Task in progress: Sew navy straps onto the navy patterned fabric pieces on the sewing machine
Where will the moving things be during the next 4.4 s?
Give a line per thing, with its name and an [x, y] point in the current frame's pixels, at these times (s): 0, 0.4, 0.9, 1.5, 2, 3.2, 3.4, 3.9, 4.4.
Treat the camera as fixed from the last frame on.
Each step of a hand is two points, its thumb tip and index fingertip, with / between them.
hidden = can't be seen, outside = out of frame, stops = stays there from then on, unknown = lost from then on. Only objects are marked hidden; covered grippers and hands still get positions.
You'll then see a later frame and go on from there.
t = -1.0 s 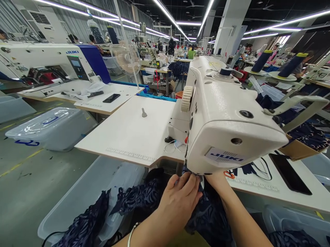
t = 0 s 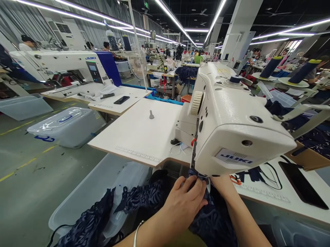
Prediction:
navy patterned fabric piece: [212, 218] [215, 217] [215, 216] [212, 211] [214, 215] [212, 216] [212, 216] [219, 211] [224, 217]
left hand: [206, 201]/[207, 184] [208, 197]/[208, 181] [208, 198]/[208, 180] [205, 193]/[206, 181] [203, 194]/[213, 186] [202, 192]/[207, 181] [202, 192]/[207, 182] [223, 227]/[206, 182] [211, 210]/[209, 183]
right hand: [205, 164]/[199, 159] [204, 165]/[199, 163] [204, 166]/[198, 164] [210, 163]/[204, 160] [216, 197]/[212, 203] [211, 176]/[212, 177] [211, 176]/[211, 178] [229, 190]/[233, 195] [242, 192]/[247, 200]

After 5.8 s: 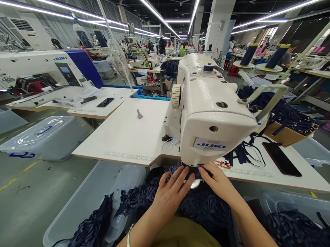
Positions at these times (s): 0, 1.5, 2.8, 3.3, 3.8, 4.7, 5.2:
navy patterned fabric piece: [204, 204] [204, 206] [214, 205] [218, 201] [196, 213] stops
navy strap: hidden hidden hidden [126, 183] [188, 188] [191, 187] [193, 188]
right hand: [200, 168]/[198, 174] [199, 167]/[198, 175] [267, 175]/[262, 178] [280, 167]/[285, 172] [205, 194]/[201, 192] [197, 191]/[192, 189] [200, 195]/[191, 186]

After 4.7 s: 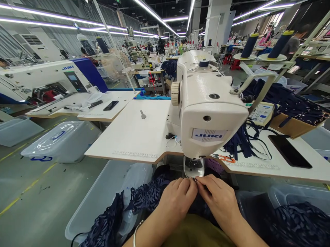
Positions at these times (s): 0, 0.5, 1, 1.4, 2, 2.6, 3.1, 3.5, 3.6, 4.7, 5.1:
navy patterned fabric piece: [201, 204] [202, 203] [205, 204] [200, 204] [196, 198] [207, 194] [210, 194] [209, 197] [209, 197] [200, 195] [208, 195]
navy strap: [195, 180] [197, 180] [203, 181] [196, 189] [186, 185] [193, 188] [200, 188] [201, 194] [201, 194] hidden hidden
left hand: [191, 190]/[195, 185] [195, 190]/[197, 186] [199, 191]/[200, 184] [193, 190]/[194, 194] [186, 185]/[185, 187] [196, 198]/[194, 205] [197, 199]/[196, 203] [198, 196]/[197, 201] [200, 196]/[200, 198] [191, 170]/[191, 169] [196, 183]/[203, 177]
right hand: [201, 182]/[196, 181] [204, 186]/[195, 179] [211, 179]/[207, 179] [202, 193]/[196, 194] [198, 184]/[195, 186] [196, 192]/[189, 192] [202, 197]/[201, 197] [205, 194]/[205, 199] [206, 195]/[206, 199] [200, 169]/[200, 169] [201, 160]/[201, 159]

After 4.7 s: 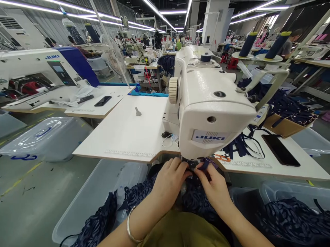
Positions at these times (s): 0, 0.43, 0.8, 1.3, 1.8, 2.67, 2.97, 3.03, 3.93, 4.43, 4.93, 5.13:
navy patterned fabric piece: [197, 196] [204, 194] [207, 192] [207, 192] [207, 191] [205, 196] [203, 200] [203, 199] [149, 187] [140, 194] stops
navy patterned fabric piece: hidden hidden hidden hidden hidden hidden hidden hidden hidden [201, 199] [210, 194] [195, 193]
left hand: [188, 171]/[188, 169] [193, 184]/[200, 177] [196, 181]/[199, 171] [197, 179]/[199, 168] [197, 179]/[198, 165] [196, 180]/[195, 165] [195, 182]/[195, 166] [195, 184]/[196, 168] [136, 184]/[134, 182] [174, 199]/[174, 208] [173, 168]/[175, 179] [176, 177]/[180, 193]
right hand: [197, 169]/[196, 169] [198, 160]/[198, 159] [198, 156]/[197, 156] [198, 154]/[194, 157] [198, 152]/[191, 151] [197, 153]/[190, 150] [197, 153]/[190, 150] [197, 153]/[190, 151] [203, 182]/[206, 188] [201, 185]/[201, 190] [222, 183]/[220, 187] [204, 192]/[198, 179]

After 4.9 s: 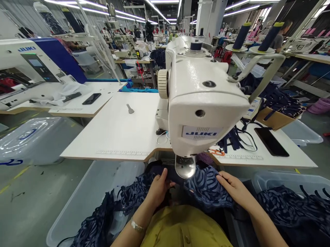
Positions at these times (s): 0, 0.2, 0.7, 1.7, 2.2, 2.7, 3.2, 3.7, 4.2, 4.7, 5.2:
navy patterned fabric piece: [205, 189] [190, 190] [197, 191] [199, 192] [199, 192] [200, 190] [199, 191] [200, 193] [203, 192] [200, 195] [200, 191]
left hand: [168, 166]/[170, 177] [170, 176]/[175, 191] [188, 178]/[187, 177] [187, 179]/[187, 165] [187, 178]/[187, 164] [187, 178]/[187, 164] [187, 178]/[185, 164] [187, 178]/[186, 165] [162, 174]/[167, 173] [181, 184]/[191, 171] [177, 179]/[185, 165]
right hand: [216, 178]/[215, 181] [198, 188]/[193, 175] [198, 177]/[196, 180] [193, 157]/[194, 165] [193, 157]/[192, 164] [194, 157]/[192, 163] [193, 158]/[190, 161] [201, 167]/[200, 169] [210, 169]/[204, 170] [195, 158]/[195, 159] [194, 154]/[195, 156]

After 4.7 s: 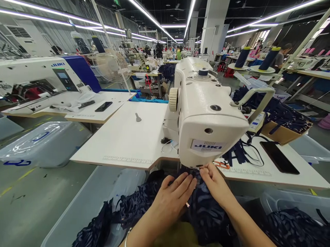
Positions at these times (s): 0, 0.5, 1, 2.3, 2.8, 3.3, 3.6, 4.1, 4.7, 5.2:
navy patterned fabric piece: [206, 209] [206, 205] [206, 204] [209, 209] [209, 209] [209, 207] [209, 206] [209, 207] [211, 204] [212, 204]
navy strap: hidden hidden hidden [211, 166] [211, 166] [209, 166] [209, 166] [201, 168] hidden hidden
left hand: [187, 196]/[197, 183] [183, 191]/[191, 176] [180, 189]/[191, 175] [191, 204]/[194, 189] [188, 192]/[195, 184] [193, 195]/[200, 187] [195, 191]/[202, 184] [194, 193]/[200, 182] [198, 189]/[198, 176] [199, 188]/[198, 174]
right hand: [201, 169]/[200, 170] [200, 166]/[200, 167] [199, 165]/[199, 166] [211, 161]/[202, 169] [201, 167]/[201, 166] [199, 170]/[198, 168] [199, 170]/[198, 167] [198, 165]/[198, 166] [197, 162]/[192, 163] [196, 161]/[192, 165]

